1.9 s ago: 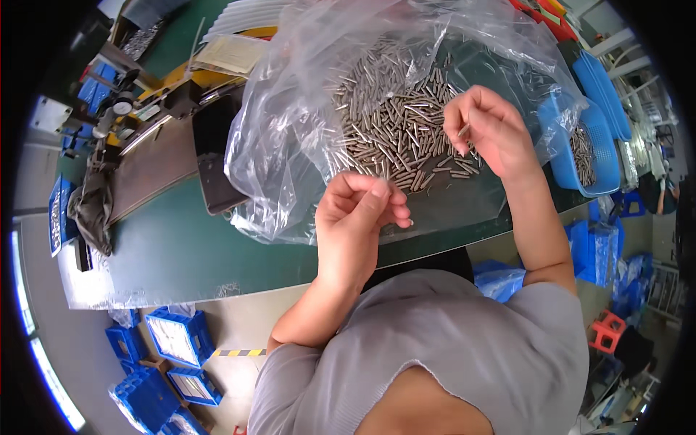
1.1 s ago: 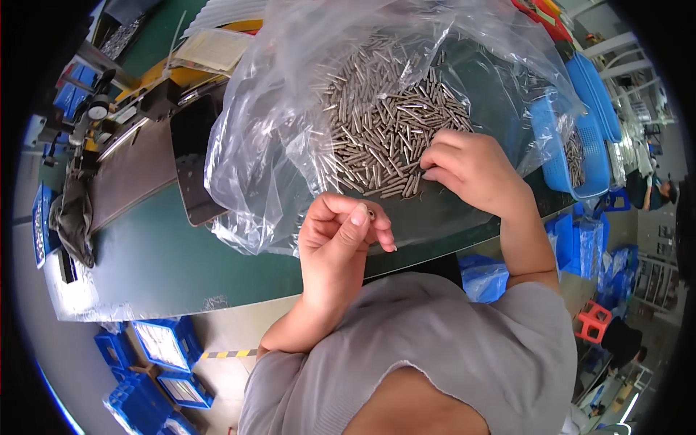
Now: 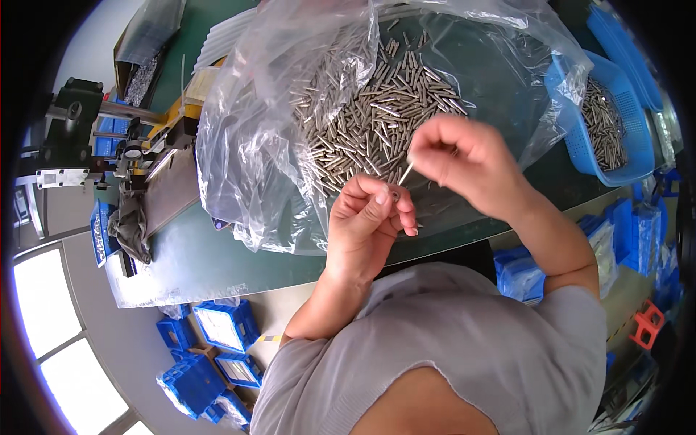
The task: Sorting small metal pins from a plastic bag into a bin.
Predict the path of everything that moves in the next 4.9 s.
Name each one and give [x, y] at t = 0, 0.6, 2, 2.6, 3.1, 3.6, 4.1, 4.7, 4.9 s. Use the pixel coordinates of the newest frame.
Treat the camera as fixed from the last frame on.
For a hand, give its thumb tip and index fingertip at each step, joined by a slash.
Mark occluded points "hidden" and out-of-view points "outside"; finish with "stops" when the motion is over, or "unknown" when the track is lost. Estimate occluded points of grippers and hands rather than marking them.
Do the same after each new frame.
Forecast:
small metal pin: hidden hidden [436, 167] [420, 179] [404, 191] [463, 137] hidden hidden hidden
small metal pin: hidden hidden hidden hidden hidden [428, 167] [424, 163] [406, 200] [402, 200]
right hand: [418, 157]/[420, 156] [426, 161]/[426, 149] [442, 175]/[446, 164] [429, 166]/[431, 162] [413, 183]/[416, 179] [476, 108]/[469, 118] [440, 163]/[442, 155] [419, 190]/[427, 187] [414, 198]/[419, 192]

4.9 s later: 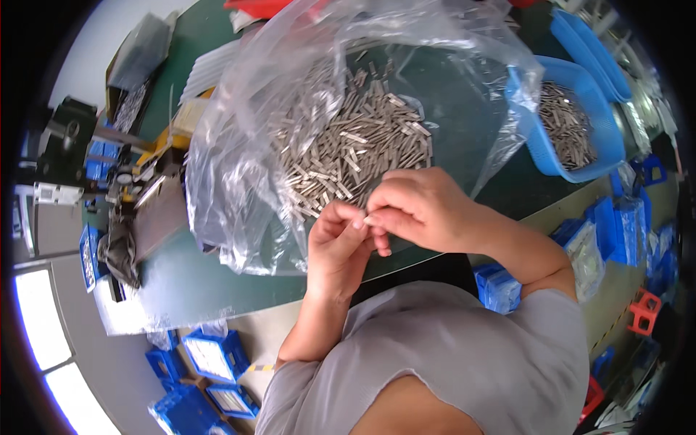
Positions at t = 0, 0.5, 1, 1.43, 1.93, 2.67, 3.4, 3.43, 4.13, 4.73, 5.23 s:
small metal pin: hidden hidden hidden [389, 187] [381, 188] [380, 224] [414, 166] [414, 166] hidden hidden hidden
right hand: [379, 218]/[383, 212] [574, 103]/[577, 101] [438, 191]/[435, 176] [410, 194]/[408, 182] [408, 198]/[408, 194] [399, 221]/[406, 214] [420, 145]/[408, 151] [414, 160]/[406, 163] [388, 206]/[396, 200] [376, 216]/[385, 212] [431, 148]/[423, 155]

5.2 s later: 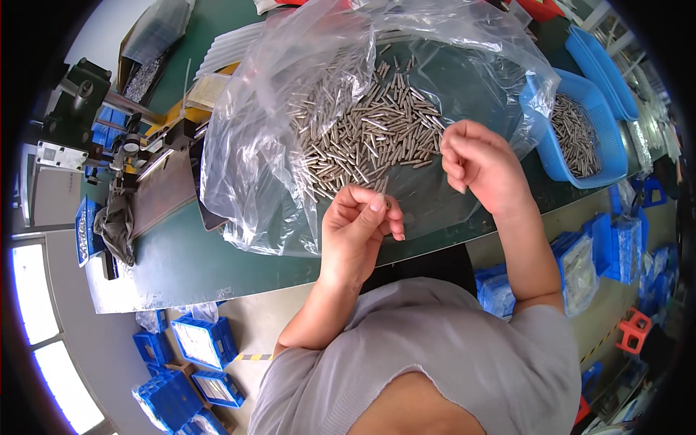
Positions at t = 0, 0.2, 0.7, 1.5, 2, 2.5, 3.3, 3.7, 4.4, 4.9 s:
small metal ring gauge: [386, 203] [386, 204] [385, 203] [384, 199] [388, 200] [385, 203] [383, 206] [359, 204] stops
small metal pin: [422, 164] [425, 165] [413, 175] [388, 196] [400, 186] hidden hidden hidden hidden hidden
small metal pin: hidden hidden hidden hidden hidden [410, 174] [427, 157] [438, 146] hidden hidden
left hand: [375, 199]/[379, 203] [376, 198]/[379, 203] [375, 198]/[378, 202] [371, 197]/[377, 200] [375, 197]/[380, 201] [374, 198]/[377, 202] [374, 200]/[379, 203] [345, 197]/[353, 203] stops
right hand: [456, 138]/[447, 144] [427, 172]/[429, 164] [414, 171]/[417, 164] [398, 189]/[395, 191] [411, 169]/[409, 172] [423, 178]/[421, 168] [395, 198]/[404, 194] [438, 128]/[433, 148] [405, 193]/[404, 183] [408, 182]/[406, 173]

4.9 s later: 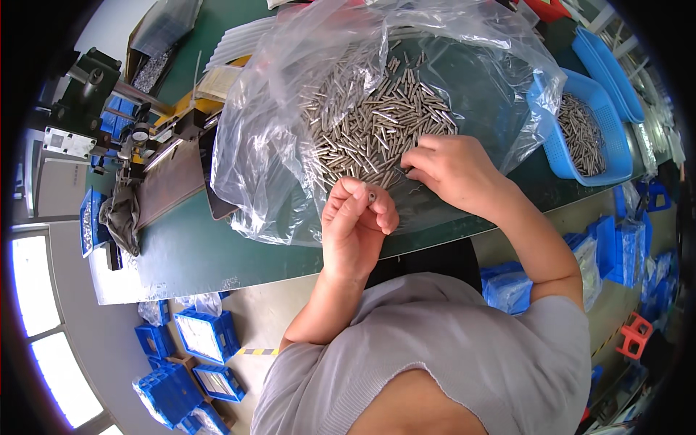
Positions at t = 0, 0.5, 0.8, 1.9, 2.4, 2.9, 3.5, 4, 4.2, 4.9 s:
small metal ring gauge: [371, 196] [386, 196] [384, 194] [383, 194] [383, 193] [362, 194] [371, 198] [384, 197] stops
small metal pin: hidden hidden hidden hidden hidden hidden hidden [390, 186] [387, 188] [595, 109]
left hand: [358, 189]/[363, 198] [374, 190]/[379, 195] [372, 191]/[378, 195] [369, 190]/[375, 194] [371, 191]/[377, 194] [347, 190]/[354, 195] [357, 192]/[365, 198] [372, 191]/[378, 195] stops
right hand: [417, 175]/[415, 166] [407, 168]/[400, 172] [403, 180]/[399, 178] [404, 182]/[404, 181] [397, 192]/[395, 192] [408, 168]/[403, 170] [406, 165]/[409, 164] [399, 173]/[397, 174] [398, 185]/[396, 183] [603, 111]/[603, 109]

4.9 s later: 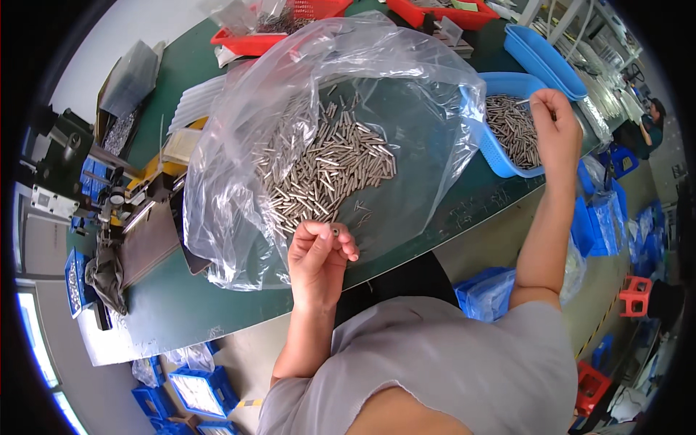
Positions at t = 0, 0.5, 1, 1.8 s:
small metal ring gauge: [335, 232] [334, 231] [334, 230] [306, 242]
right hand: [532, 100]/[532, 99] [425, 158]/[421, 141] [367, 202]/[359, 183] [342, 233]/[338, 226]

